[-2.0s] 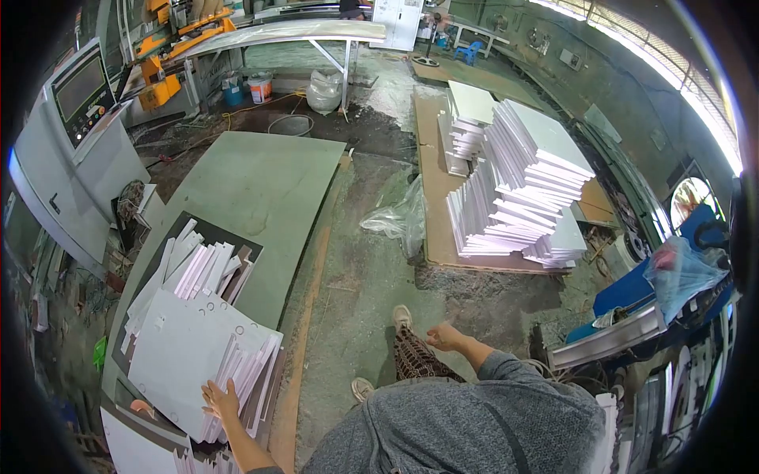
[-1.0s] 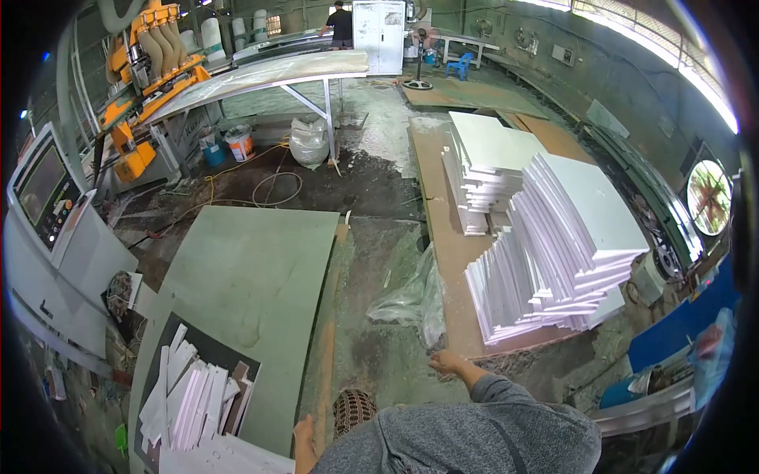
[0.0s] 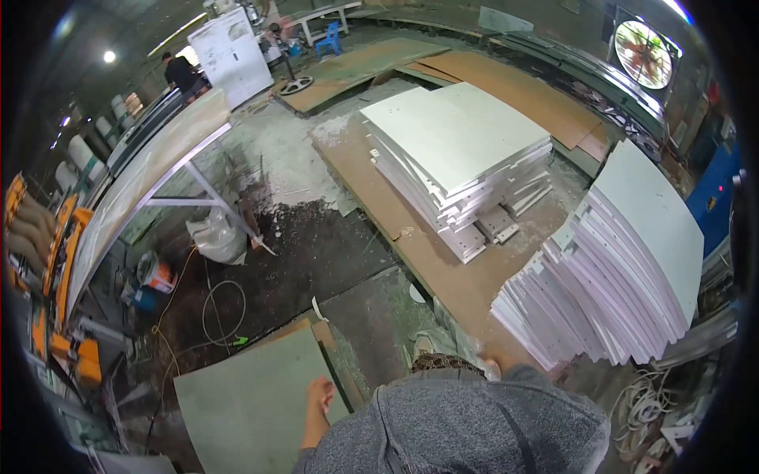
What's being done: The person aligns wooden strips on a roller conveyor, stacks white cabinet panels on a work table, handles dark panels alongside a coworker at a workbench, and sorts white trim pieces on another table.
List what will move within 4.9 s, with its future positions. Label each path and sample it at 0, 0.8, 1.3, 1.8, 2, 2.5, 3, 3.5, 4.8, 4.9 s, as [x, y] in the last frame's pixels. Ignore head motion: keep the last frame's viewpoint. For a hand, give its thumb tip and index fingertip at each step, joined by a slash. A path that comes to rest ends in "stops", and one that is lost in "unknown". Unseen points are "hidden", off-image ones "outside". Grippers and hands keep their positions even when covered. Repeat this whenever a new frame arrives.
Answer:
white cabinet panel with a small label: [434, 140] [434, 140] [434, 140] [434, 140] [434, 140] [422, 135] stops
left hand: [322, 377]/[326, 381] [301, 248]/[303, 255] [341, 169]/[342, 175] [377, 148]/[374, 145] [376, 132]/[374, 124] [379, 128]/[381, 112] [376, 129]/[381, 112] [375, 128]/[381, 111] [370, 135]/[378, 116] [368, 137]/[375, 119]
right hand: [474, 355]/[480, 352] [447, 243]/[461, 241] [451, 200]/[457, 208] [446, 195]/[445, 199] [448, 197]/[447, 200] [411, 163]/[431, 171] [411, 160]/[420, 170] [411, 162]/[422, 172] stops

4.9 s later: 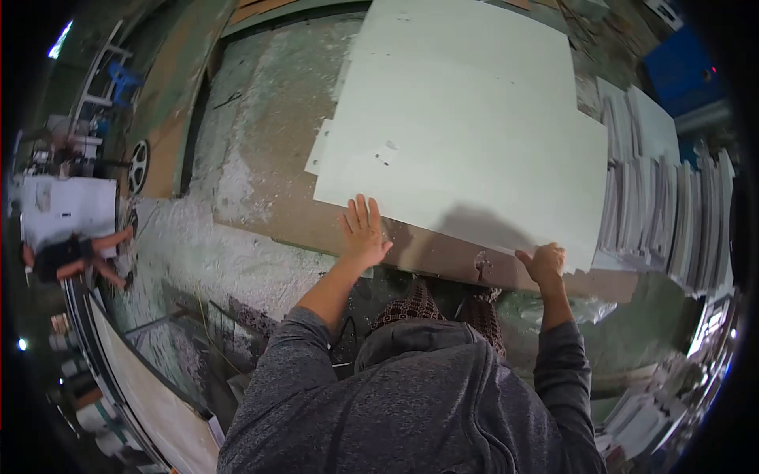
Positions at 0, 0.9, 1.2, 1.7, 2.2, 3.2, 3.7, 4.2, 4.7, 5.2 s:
white cabinet panel with a small label: [467, 164] [467, 161] [472, 178] stops
left hand: [391, 243]/[371, 201] [325, 208]/[327, 212] [336, 247]/[340, 252] [335, 246]/[342, 253] stops
right hand: [519, 253]/[543, 256] [524, 266]/[555, 248] [537, 274]/[574, 249] [519, 277]/[555, 251] stops

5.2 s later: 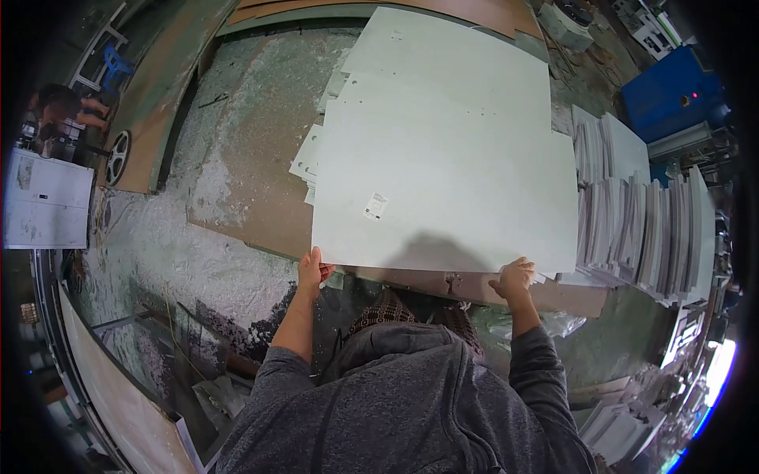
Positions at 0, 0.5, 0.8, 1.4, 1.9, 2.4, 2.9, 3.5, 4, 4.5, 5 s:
white cabinet panel with a small label: [446, 191] [446, 191] [446, 192] [449, 188] [460, 202] [507, 213] [492, 128] [471, 129] [432, 117] [420, 119] [422, 116]
left hand: [315, 246]/[325, 255] [315, 245]/[325, 255] [341, 254]/[314, 232] [374, 249]/[381, 226] [360, 269]/[373, 240] [332, 222]/[329, 194] [362, 57]/[341, 26] [344, 65]/[318, 11] [214, 97]/[205, 91] [210, 77]/[216, 78] [192, 78]/[206, 82]
right hand: [491, 285]/[522, 260] [492, 285]/[524, 260] [492, 285]/[523, 260] [482, 259]/[486, 231] [486, 276]/[486, 246] [576, 225]/[577, 202] [567, 102]/[589, 69] stops

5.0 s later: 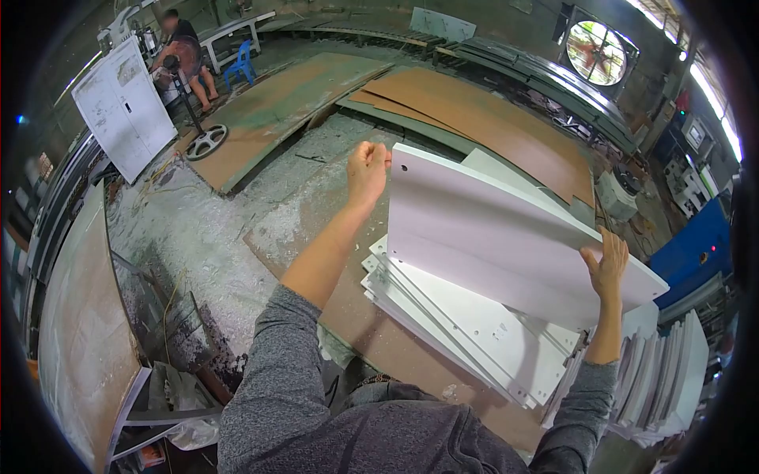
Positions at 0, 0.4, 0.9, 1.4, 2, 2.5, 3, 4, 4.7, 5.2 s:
white cabinet panel with a small label: [500, 238] [508, 245] [507, 258] [499, 317] [482, 324] [479, 301] [479, 302] [477, 312] [497, 307] [497, 307]
left hand: [382, 145]/[386, 153] [401, 154]/[396, 145] [377, 169]/[379, 178] [324, 235]/[366, 254] [331, 259]/[342, 252] [342, 245]/[350, 242] [348, 243]/[356, 244] [392, 289]/[391, 307] [402, 302]/[392, 311] [475, 393]/[462, 381]
right hand: [584, 250]/[603, 228] [584, 249]/[602, 227] [585, 271]/[605, 249] [567, 354]/[581, 337] [487, 391]/[500, 369] [448, 374]/[452, 351] [460, 370]/[452, 342] [500, 389]/[497, 399] [479, 411]/[481, 412] outside

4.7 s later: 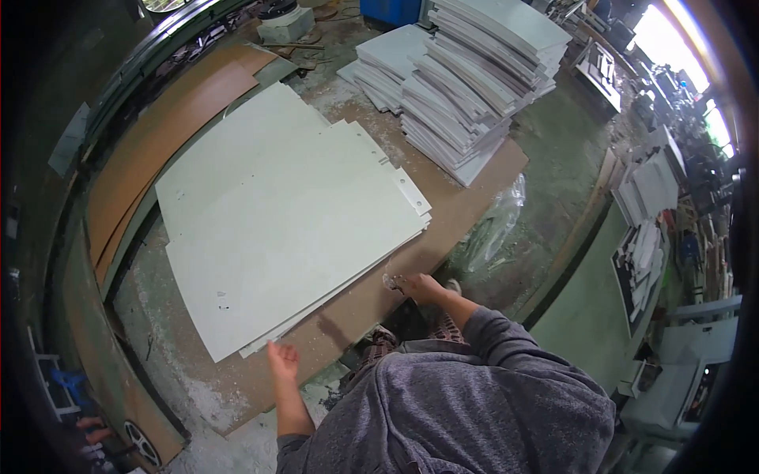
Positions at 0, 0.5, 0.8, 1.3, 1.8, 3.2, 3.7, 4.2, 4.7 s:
left hand: [267, 340]/[279, 343] [381, 291]/[366, 296] [469, 265]/[448, 266] [487, 256]/[477, 262] [498, 227]/[490, 231] [693, 129]/[698, 135] [692, 110]/[698, 111] [696, 115]/[701, 117] [664, 127]/[662, 127]
right hand: [403, 292]/[407, 287] [513, 284]/[512, 279] [564, 304]/[564, 304] [559, 346]/[558, 351] [591, 276]/[589, 279] [626, 221]/[623, 225] [640, 224]/[637, 231] [633, 229]/[629, 235] [667, 186]/[667, 190]

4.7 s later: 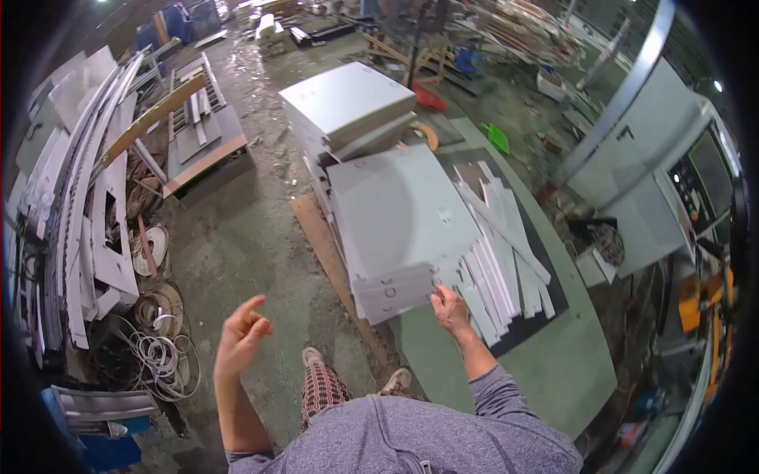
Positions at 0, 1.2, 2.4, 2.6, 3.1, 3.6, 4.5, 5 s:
left hand: [268, 323]/[265, 303] [188, 228]/[190, 234] [259, 85]/[258, 89] [267, 85]/[265, 89] [265, 99]/[264, 102] [299, 37]/[298, 41] [348, 20]/[347, 20] [372, 16]/[372, 13]
right hand: [434, 298]/[439, 288] [377, 97]/[390, 99] [361, 67]/[368, 67] [349, 54]/[355, 54] [324, 53]/[329, 57] [336, 68]/[337, 72] outside outside

